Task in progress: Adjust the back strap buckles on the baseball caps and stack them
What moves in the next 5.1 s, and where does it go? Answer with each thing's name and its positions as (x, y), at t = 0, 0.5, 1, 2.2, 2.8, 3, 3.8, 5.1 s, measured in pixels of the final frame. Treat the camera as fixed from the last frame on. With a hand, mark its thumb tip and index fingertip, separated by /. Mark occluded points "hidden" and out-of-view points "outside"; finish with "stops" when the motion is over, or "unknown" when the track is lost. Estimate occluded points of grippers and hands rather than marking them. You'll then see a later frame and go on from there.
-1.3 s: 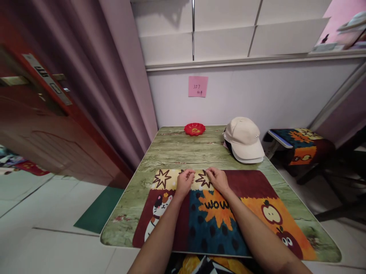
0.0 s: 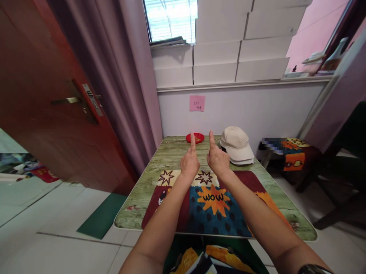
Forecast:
beige baseball cap: (236, 143) (236, 143) (236, 143) (210, 137) (195, 156) (200, 160) (199, 157) (201, 160)
left hand: (194, 157)/(192, 136) (196, 158)/(191, 139) (192, 157)/(191, 160) (185, 155)/(190, 159) (175, 154)/(183, 153) (188, 160)/(189, 158) (195, 164)/(197, 160) (197, 162)/(196, 164)
right hand: (212, 153)/(212, 133) (212, 155)/(214, 136) (235, 155)/(235, 158) (221, 151)/(222, 149) (210, 158)/(213, 157) (211, 152)/(215, 151) (201, 160)/(201, 162) (211, 159)/(212, 161)

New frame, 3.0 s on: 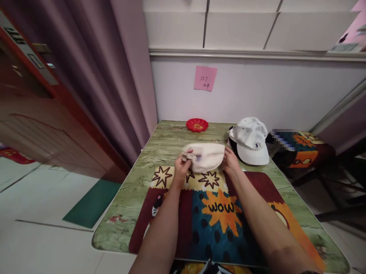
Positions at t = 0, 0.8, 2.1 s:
left hand: (193, 160)/(193, 157) (201, 165)/(204, 160) (205, 164)/(202, 166)
right hand: (221, 149)/(225, 147) (211, 162)/(210, 164) (222, 159)/(222, 161)

